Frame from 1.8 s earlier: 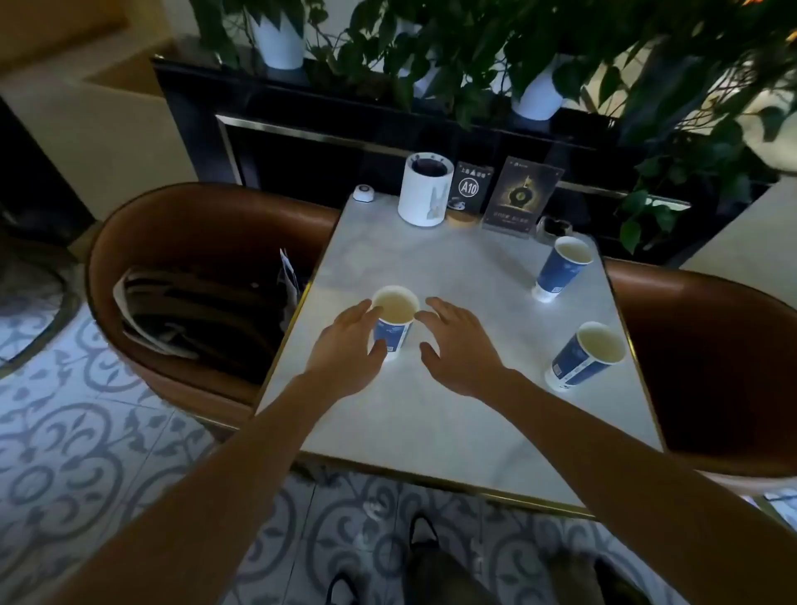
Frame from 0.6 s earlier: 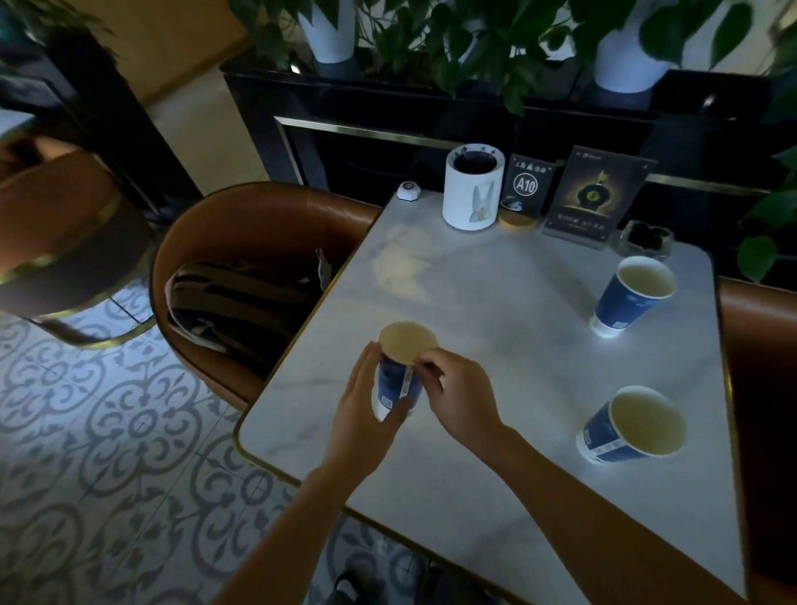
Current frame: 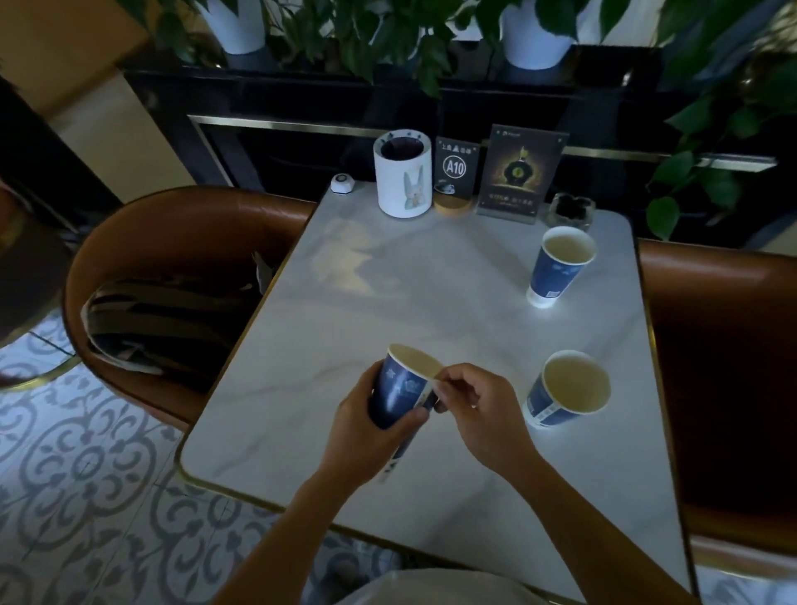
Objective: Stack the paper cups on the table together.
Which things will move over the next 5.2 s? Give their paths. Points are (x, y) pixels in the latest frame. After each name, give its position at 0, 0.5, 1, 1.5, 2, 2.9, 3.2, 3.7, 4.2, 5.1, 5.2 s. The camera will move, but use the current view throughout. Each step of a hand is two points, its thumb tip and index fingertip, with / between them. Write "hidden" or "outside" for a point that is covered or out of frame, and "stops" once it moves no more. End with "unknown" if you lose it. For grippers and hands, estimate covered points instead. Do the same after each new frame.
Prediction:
blue and white paper cup: (400, 398) (416, 416) (426, 425) (428, 433) (428, 440) (436, 455) (442, 453) (455, 444) (459, 442) (452, 401) (451, 400)
blue and white paper cup: (567, 389) (567, 389) (567, 389) (568, 390) (541, 370) (521, 388) (508, 392) (494, 395) (497, 394) (478, 356) (477, 355)
left hand: (424, 410)/(397, 364) (449, 412)/(422, 376) (450, 414)/(430, 386) (456, 418)/(436, 391) (459, 423)/(437, 393) (468, 436)/(458, 412) (476, 432)/(466, 409) (488, 420)/(478, 407) (495, 420)/(483, 409) (477, 364)/(467, 374) (475, 363)/(466, 373)
right hand: (438, 382)/(434, 386) (463, 390)/(456, 396) (579, 396)/(581, 389) (563, 416)/(567, 411) (595, 373)/(588, 364) (587, 367)/(573, 366) (562, 379)/(547, 380) (528, 401)/(505, 403) (524, 404)/(504, 407) (574, 297)/(569, 301) (594, 277)/(593, 278)

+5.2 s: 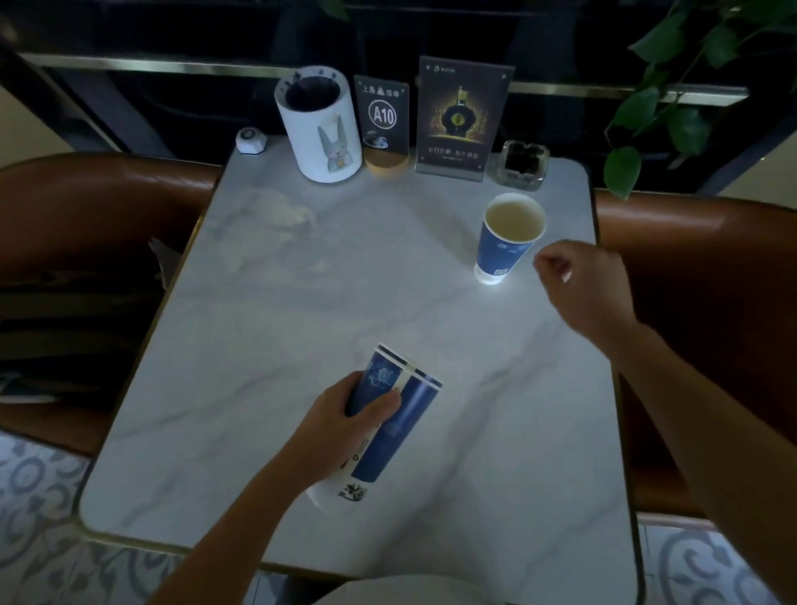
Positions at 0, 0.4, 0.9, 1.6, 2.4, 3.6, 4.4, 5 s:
blue and white paper cup: (379, 427) (371, 425) (364, 443) (364, 517) (359, 527) (314, 586) outside outside
blue and white paper cup: (408, 367) (399, 364) (393, 378) (405, 449) (401, 458) (378, 511) outside outside
blue and white paper cup: (508, 237) (507, 237) (503, 273) (463, 366) (444, 412) (398, 487) (359, 593) outside
left hand: (397, 394)/(391, 398) (389, 392)/(382, 399) (387, 403)/(376, 410) (392, 467)/(384, 453) (387, 469)/(383, 456) (384, 510)/(375, 485) outside/(238, 584) outside
right hand: (541, 262)/(539, 263) (542, 243)/(537, 230) (534, 258)/(543, 260) (506, 317)/(498, 337) (471, 368)/(458, 389) (371, 515)/(389, 542) outside/(381, 547) outside

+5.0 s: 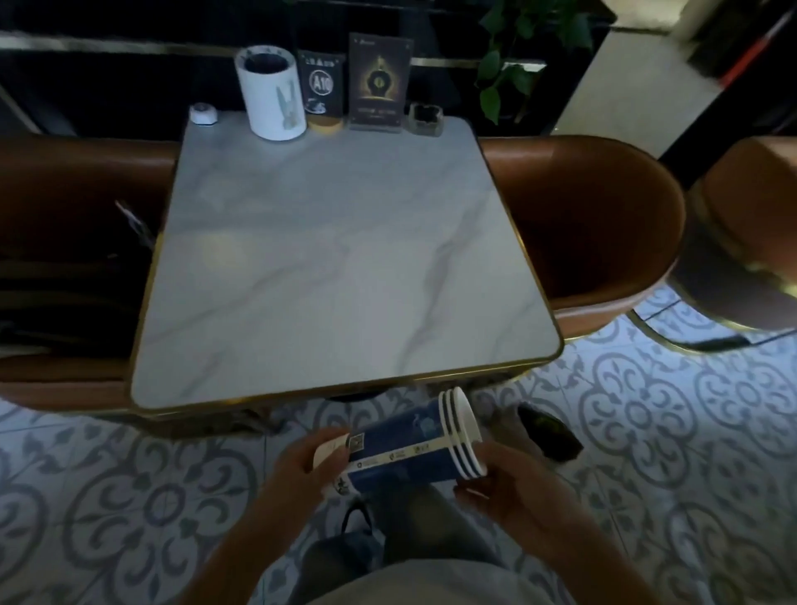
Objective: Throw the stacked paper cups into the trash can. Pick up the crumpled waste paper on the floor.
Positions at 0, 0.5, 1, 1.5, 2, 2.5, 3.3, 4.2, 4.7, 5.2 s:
blue and white paper cup: (398, 448) (464, 456) (583, 440) (595, 432) (563, 448) (563, 448) (561, 446) (561, 446) hidden hidden
blue and white paper cup: (456, 434) (515, 469) (601, 454) (602, 442) (564, 449) (564, 448) (562, 446) (562, 446) hidden hidden
blue and white paper cup: (467, 432) (531, 473) (621, 466) (608, 448) (566, 449) (565, 448) (563, 446) (563, 446) hidden hidden
left hand: (354, 446)/(362, 446) (409, 433)/(410, 435) (564, 413)/(554, 416) (603, 418)/(606, 425) (570, 428)/(565, 432) (569, 435)/(565, 440) (459, 443)/(461, 443) (357, 464)/(358, 461) (343, 419)/(343, 416) (341, 426)/(339, 422)
right hand: (468, 453)/(456, 447) (547, 491)/(528, 477) (661, 477)/(647, 468) (634, 450)/(635, 447) (584, 456)/(581, 451) (578, 458)/(575, 453) (511, 460)/(506, 460) (427, 459)/(428, 452) (412, 432)/(412, 430) (433, 432)/(427, 425)

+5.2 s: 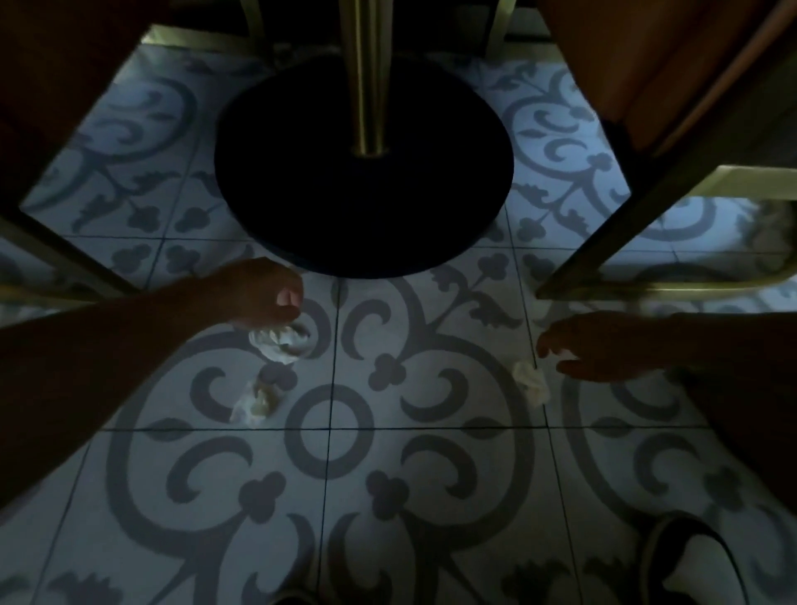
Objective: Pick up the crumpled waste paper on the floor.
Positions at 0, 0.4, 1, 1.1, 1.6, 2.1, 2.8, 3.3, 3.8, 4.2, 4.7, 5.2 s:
crumpled white paper: (279, 342) (283, 339) (298, 339) (299, 338) (360, 335) (430, 367) (428, 371) (332, 337) (227, 302) (188, 321) (206, 321) (261, 307)
crumpled white paper: (530, 382) (530, 382) (528, 384) (528, 382) (516, 346) (453, 335) (444, 365) (351, 325) (241, 289) (200, 309) (219, 309) (276, 296)
crumpled white paper: (255, 402) (255, 402) (255, 402) (255, 402) (255, 402) (255, 402) (255, 402) (255, 402) (255, 402) (250, 408) (254, 410) (338, 394)
left hand: (298, 311)/(297, 305) (285, 339)/(283, 327) (284, 363)/(302, 351) (287, 360)/(303, 351) (368, 336)/(377, 335) (428, 314)/(444, 344) (440, 305)/(464, 342) (344, 280)/(363, 310) (213, 254)/(248, 274) (171, 278)/(198, 293) (182, 276)/(220, 288) (247, 259)/(279, 277)
right hand: (553, 366)/(532, 350) (557, 380)/(525, 360) (576, 414)/(527, 389) (573, 414)/(528, 384) (547, 378)/(510, 342) (507, 375)/(462, 328) (487, 402)/(436, 365) (452, 384)/(405, 350) (322, 404)/(277, 377) (272, 419)/(223, 399) (290, 409)/(255, 414) (344, 393)/(336, 396)

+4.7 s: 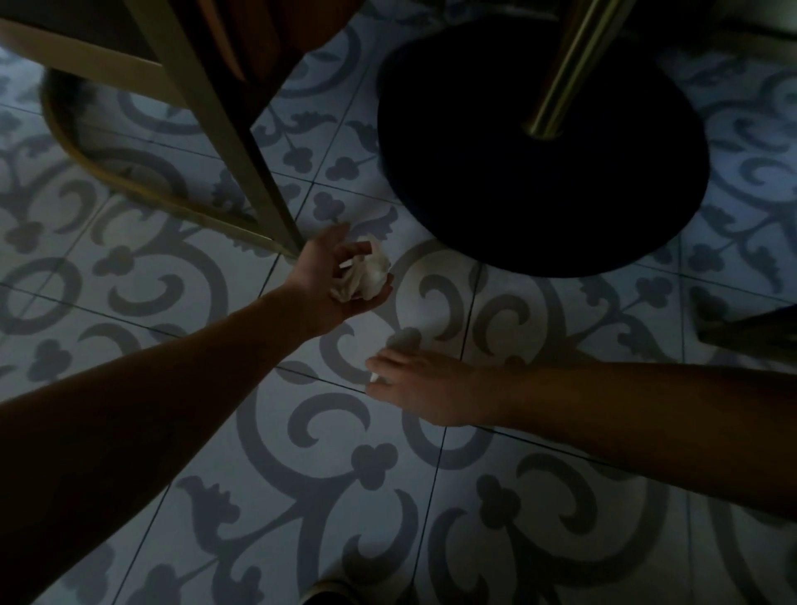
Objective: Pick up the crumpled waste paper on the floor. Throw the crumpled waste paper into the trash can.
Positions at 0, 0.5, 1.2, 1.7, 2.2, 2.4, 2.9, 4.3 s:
crumpled white paper: (357, 278) (422, 279) (562, 278) (557, 282) hidden hidden hidden hidden
crumpled white paper: (374, 269) (440, 271) (585, 270) (578, 266) hidden hidden hidden hidden
crumpled white paper: (376, 377) (467, 386) (636, 347) (703, 302) hidden hidden hidden hidden
left hand: (353, 229)/(380, 249) (426, 227)/(445, 252) (575, 216)/(595, 251) (559, 207)/(579, 241) unknown
right hand: (417, 387)/(382, 382) (477, 388)/(471, 390) (612, 314)/(620, 342) (668, 264)/(672, 290) unknown

